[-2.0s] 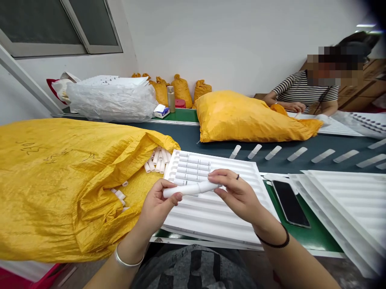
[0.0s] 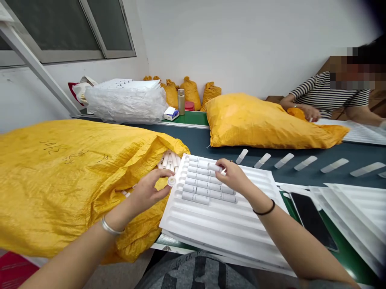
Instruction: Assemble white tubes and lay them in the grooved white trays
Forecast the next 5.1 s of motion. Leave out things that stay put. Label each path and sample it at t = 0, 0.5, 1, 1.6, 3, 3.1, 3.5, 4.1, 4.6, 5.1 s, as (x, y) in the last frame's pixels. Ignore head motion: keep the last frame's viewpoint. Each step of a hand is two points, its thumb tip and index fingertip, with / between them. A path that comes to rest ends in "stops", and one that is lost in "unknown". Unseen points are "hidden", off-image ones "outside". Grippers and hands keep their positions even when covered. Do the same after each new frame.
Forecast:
plain white tube: (171, 181) (184, 201) (184, 198) (229, 150) (248, 159) stops
printed white tube sleeve: (215, 168) (204, 199) (206, 195) (234, 152) (243, 165) stops
plain white tube: hidden hidden hidden hidden hidden hidden hidden (185, 219) hidden (190, 229)
left hand: (170, 184)/(173, 177) (184, 206)/(189, 188) (183, 203)/(184, 190) (169, 194)/(167, 180) (182, 196)/(179, 185) (183, 197)/(181, 185) (183, 205)/(184, 192) (181, 207)/(191, 197) (194, 210)/(196, 192) (193, 215)/(201, 200)
right hand: (217, 173)/(215, 167) (217, 202)/(207, 193) (214, 199)/(209, 188) (225, 155)/(226, 151) (214, 190)/(207, 181) (219, 190)/(213, 179) (221, 199)/(208, 190) (218, 197)/(210, 189) (222, 203)/(214, 192) (221, 201)/(213, 195)

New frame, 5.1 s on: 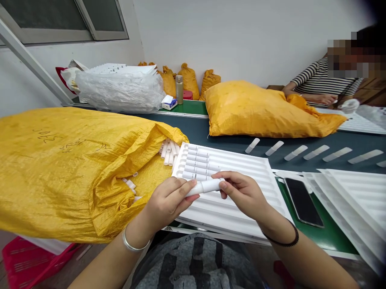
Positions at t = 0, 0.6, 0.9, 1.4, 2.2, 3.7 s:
plain white tube: (194, 189) hidden (198, 190) (229, 134) (241, 136) (241, 136)
printed white tube sleeve: hidden hidden hidden (234, 133) (237, 142) (237, 142)
plain white tube: hidden hidden hidden hidden (166, 171) (190, 189)
printed white tube sleeve: hidden hidden hidden hidden (213, 167) (206, 188)
left hand: (193, 196)/(201, 182) (192, 199)/(203, 188) (193, 197)/(196, 171) (163, 180)/(161, 168) (167, 170)/(165, 170) (177, 197)/(190, 187)
right hand: (220, 183)/(212, 179) (214, 180)/(209, 189) (213, 194)/(205, 180) (224, 143)/(227, 141) (218, 169)/(214, 168) (211, 183)/(204, 190)

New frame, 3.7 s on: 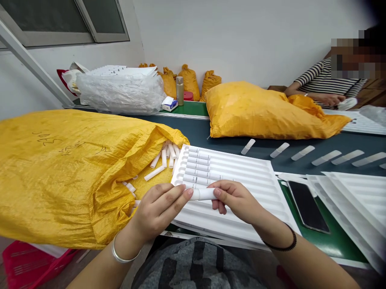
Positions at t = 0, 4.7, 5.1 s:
plain white tube: (192, 194) (296, 142) (296, 142)
printed white tube sleeve: (208, 193) (288, 149) (288, 149)
left hand: (178, 203)/(191, 193) (157, 167)/(157, 165) (148, 175)/(158, 164)
right hand: (213, 189)/(206, 195) (270, 196)/(263, 188) (232, 180)/(230, 180)

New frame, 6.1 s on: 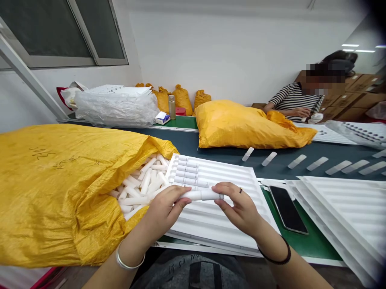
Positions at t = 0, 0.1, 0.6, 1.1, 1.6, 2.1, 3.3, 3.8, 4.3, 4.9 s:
plain white tube: hidden hidden (193, 171) (231, 147) (253, 151) stops
printed white tube sleeve: (211, 194) (211, 194) (207, 193) (228, 155) (248, 158) stops
plain white tube: hidden hidden hidden (168, 181) (174, 173) hidden (219, 146) (229, 150) stops
printed white tube sleeve: hidden hidden hidden (215, 196) (214, 194) (206, 196) (218, 153) (226, 156) stops
plain white tube: hidden hidden hidden hidden hidden hidden (159, 183) (172, 187) (173, 194) (185, 205)
left hand: (188, 200)/(192, 188) (187, 201)/(192, 189) (189, 208)/(200, 197) (152, 196)/(157, 191) (166, 192)/(167, 185) (181, 207)/(187, 194) (156, 188)/(156, 183) (168, 195)/(171, 184) (174, 200)/(175, 189) (188, 211)/(191, 197)
right hand: (218, 200)/(214, 189) (217, 200)/(213, 188) (210, 208)/(205, 200) (228, 158)/(231, 157) (220, 195)/(216, 192) (213, 205)/(205, 195) (221, 158)/(226, 159) (209, 191)/(206, 188) (204, 194)/(203, 189) (207, 203)/(200, 193)

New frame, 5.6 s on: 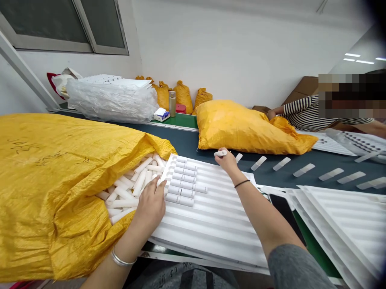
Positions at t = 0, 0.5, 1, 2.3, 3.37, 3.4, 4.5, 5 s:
plain white tube: (218, 154) (245, 157) stops
printed white tube sleeve: (223, 153) (242, 164) stops
plain white tube: hidden (169, 179) hidden hidden hidden hidden (225, 153) (226, 158)
printed white tube sleeve: (201, 189) (201, 189) (204, 198) (207, 213) (244, 228) (245, 229) (222, 158) (222, 165)
left hand: (162, 194)/(167, 180) (165, 189)/(173, 181) (173, 197)/(166, 188) (173, 219)/(187, 212) (185, 220)/(200, 212) (184, 220)/(200, 213) (133, 205)/(141, 200) (159, 199)/(155, 188)
right hand: (215, 157)/(216, 156) (210, 175)/(208, 175) (208, 201)/(201, 190) (212, 202)/(205, 207) (222, 211)/(214, 209) (222, 212)/(214, 209) (220, 158)/(223, 158) (193, 210)/(187, 204)

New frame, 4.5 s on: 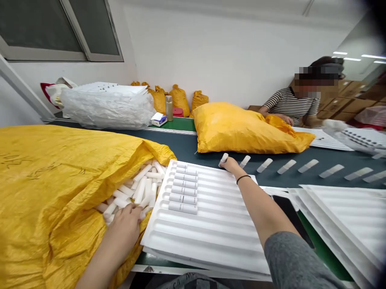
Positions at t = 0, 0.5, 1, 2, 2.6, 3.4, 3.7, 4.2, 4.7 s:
plain white tube: (226, 157) (228, 166) stops
printed white tube sleeve: (223, 162) (246, 187) stops
plain white tube: hidden (147, 215) (163, 225) (180, 238) (218, 159) (225, 174) stops
printed white tube sleeve: hidden (186, 211) (201, 213) (193, 229) (216, 165) (222, 181) stops
plain white tube: hidden hidden hidden hidden (153, 198) (161, 204) (171, 212) (179, 217) (180, 218)
printed white tube sleeve: hidden hidden hidden hidden (189, 201) (191, 192) (192, 204) (200, 208) (201, 208)
left hand: (133, 216)/(141, 210) (160, 210)/(156, 199) (167, 213)/(163, 206) (190, 241)/(187, 205) (152, 201)/(154, 194) (160, 213)/(163, 196) (170, 222)/(174, 203) (172, 225)/(181, 210) (187, 227)/(187, 207)
right hand: (220, 160)/(223, 160) (195, 217)/(189, 212) (209, 210)/(203, 198) (200, 223)/(198, 216) (216, 162)/(221, 166) (194, 193)/(190, 188) (200, 211)/(190, 203) (200, 212)/(195, 206) (208, 217)/(202, 203)

